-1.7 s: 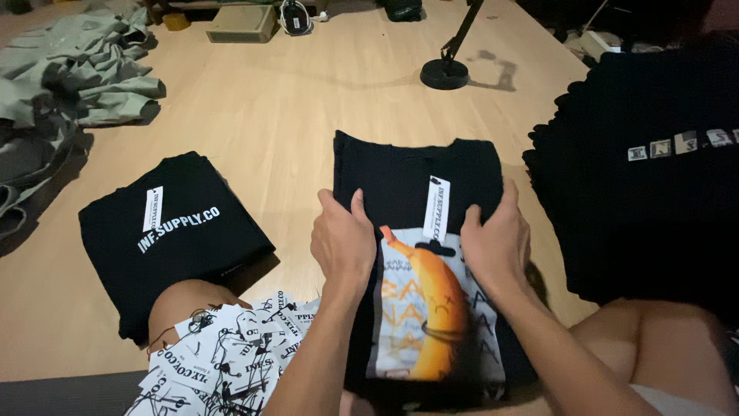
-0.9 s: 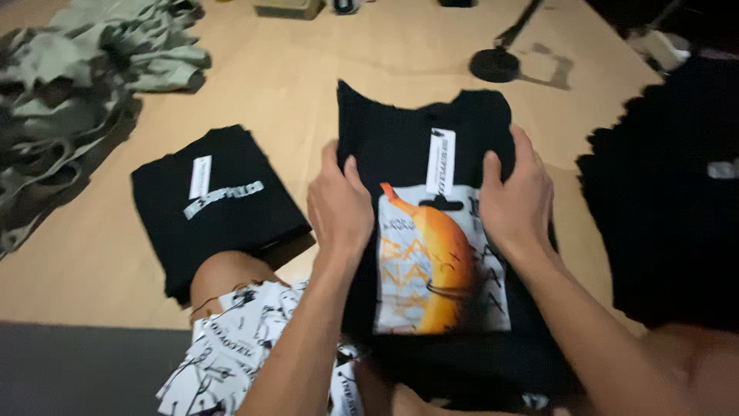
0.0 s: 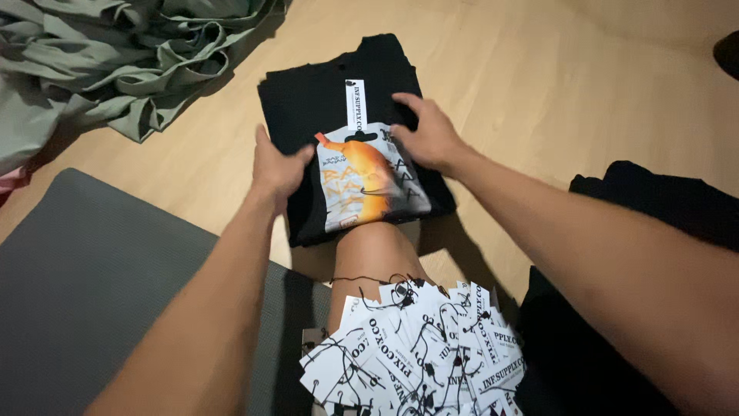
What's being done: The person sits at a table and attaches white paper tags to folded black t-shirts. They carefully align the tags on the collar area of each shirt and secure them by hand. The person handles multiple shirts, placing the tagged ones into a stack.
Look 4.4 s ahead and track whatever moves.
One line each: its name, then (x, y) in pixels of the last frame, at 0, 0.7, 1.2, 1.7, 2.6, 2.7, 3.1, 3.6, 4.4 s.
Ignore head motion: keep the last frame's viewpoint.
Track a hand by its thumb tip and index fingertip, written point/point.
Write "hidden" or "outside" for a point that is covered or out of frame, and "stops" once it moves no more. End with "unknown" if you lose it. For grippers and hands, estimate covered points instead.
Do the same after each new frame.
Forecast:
black t-shirt with banana print: (352, 144) (293, 177) (296, 193) (292, 188) (296, 193) stops
left hand: (317, 147)/(266, 125) (270, 194)/(218, 189) (284, 208)/(233, 207) (321, 217)/(255, 203) (332, 226)/(319, 222) (359, 228)/(349, 227) (411, 256)/(415, 259) (417, 286)/(424, 244) (487, 252)/(480, 243)
right hand: (394, 128)/(394, 95) (329, 171)/(345, 143) (335, 187)/(349, 170) (328, 216)/(333, 180) (394, 216)/(398, 203) (419, 252)/(425, 247) (434, 293)/(437, 284) (421, 254)/(435, 253) (480, 204)/(488, 199)

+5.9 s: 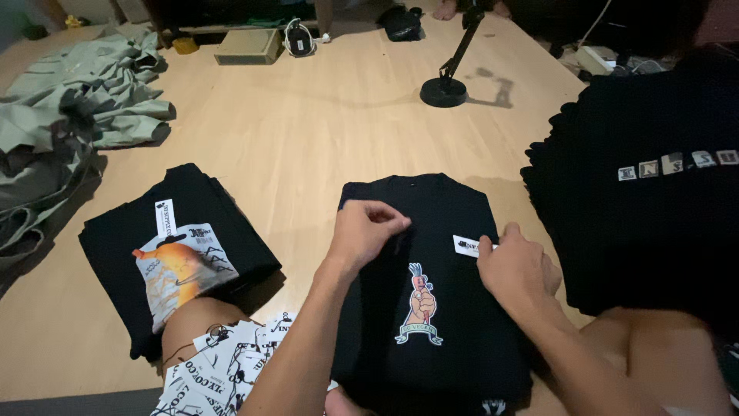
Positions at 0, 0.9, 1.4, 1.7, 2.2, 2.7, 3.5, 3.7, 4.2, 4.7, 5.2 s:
black t-shirt with carrot print: (425, 289) (425, 289) (424, 289) (424, 288) (424, 290) (424, 292) (431, 306) stops
white paper tag with string: (472, 246) (507, 257) hidden hidden hidden hidden hidden hidden hidden (524, 225) (498, 208)
left hand: (404, 223)/(404, 220) (427, 217)/(432, 212) (371, 222)/(345, 230) (359, 223)/(337, 240) (356, 222)/(339, 238) (354, 227)/(341, 246) (352, 243)/(344, 263) (355, 243)/(346, 264) (358, 244)/(346, 260) (418, 207)/(426, 200) (409, 196)/(420, 198)
right hand: (488, 238)/(501, 244) (443, 201)/(439, 212) (482, 220)/(495, 241) (472, 223)/(494, 239) (478, 224)/(494, 234) (466, 230)/(490, 244) (471, 239)/(492, 250) (472, 241)/(495, 252) (476, 243)/(500, 253) (468, 194)/(460, 213) (431, 197)/(423, 200)

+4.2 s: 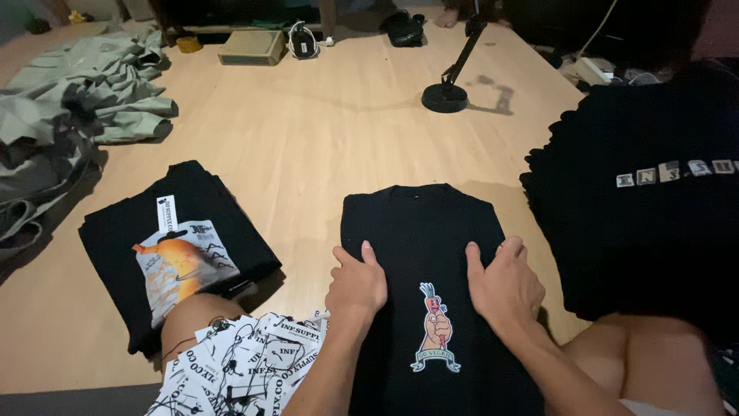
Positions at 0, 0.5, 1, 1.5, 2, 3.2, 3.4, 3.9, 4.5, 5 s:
white paper tag with string: hidden (523, 229) (497, 211) (496, 211) (497, 211) hidden hidden hidden hidden hidden
left hand: (359, 243)/(346, 259) (419, 208)/(427, 202) (410, 198)/(421, 200) (409, 195)/(413, 201) (408, 197)/(413, 199) (410, 198)/(413, 198) (411, 194)/(412, 195) (408, 195)/(418, 198) (404, 199)/(413, 201) (409, 198)/(416, 195)
right hand: (476, 245)/(499, 255) (468, 197)/(460, 215) (432, 199)/(424, 202) (429, 201)/(428, 205) (431, 198)/(426, 198) (428, 198)/(432, 198) (423, 195)/(426, 197) (423, 194)/(426, 197) (432, 196)/(431, 194) (431, 194)/(430, 194)

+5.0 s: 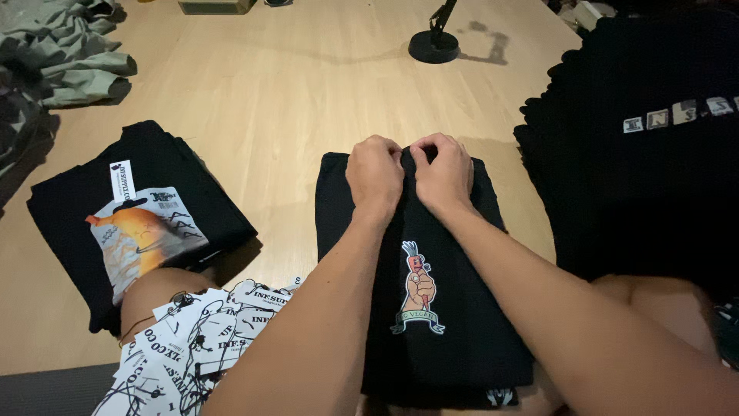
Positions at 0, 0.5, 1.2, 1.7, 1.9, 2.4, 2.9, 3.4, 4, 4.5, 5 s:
right hand: (416, 148)/(416, 149) (412, 148)/(412, 149) (410, 152)/(409, 152) (408, 152)/(406, 154) (410, 155)/(406, 155) (408, 156)/(406, 154) (407, 153)/(407, 154) (406, 154)/(408, 156) (406, 153)/(408, 156) (405, 151)/(401, 148) (411, 151)/(406, 145)

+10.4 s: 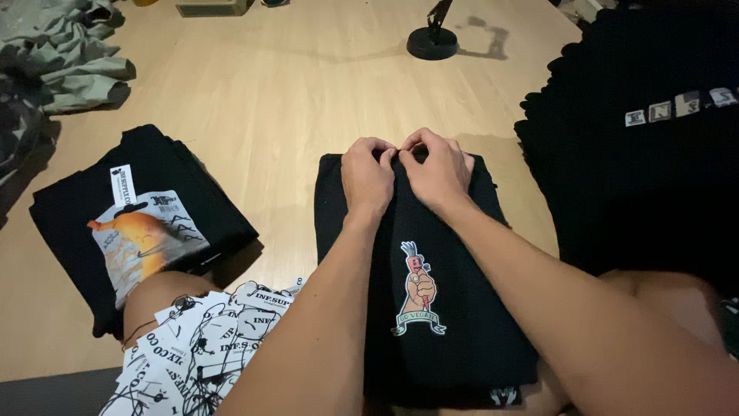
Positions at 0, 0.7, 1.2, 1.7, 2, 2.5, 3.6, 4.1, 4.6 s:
white paper tag with string: hidden hidden (491, 171) (455, 155) hidden hidden (419, 212) (424, 210) (416, 218)
left hand: (389, 151)/(393, 149) (373, 138)/(379, 136) (374, 135)/(376, 136) (369, 142)/(372, 140) (376, 148)/(378, 148) (390, 166)/(394, 164) (379, 191)/(388, 191) (405, 208)/(409, 206) (391, 204)/(402, 215)
right hand: (402, 153)/(404, 150) (403, 152)/(403, 152) (404, 150)/(406, 151) (446, 155)/(449, 145) (447, 158)/(450, 156) (401, 171)/(407, 168) (414, 173)/(411, 172) (412, 179)/(410, 175) (407, 181)/(409, 177)

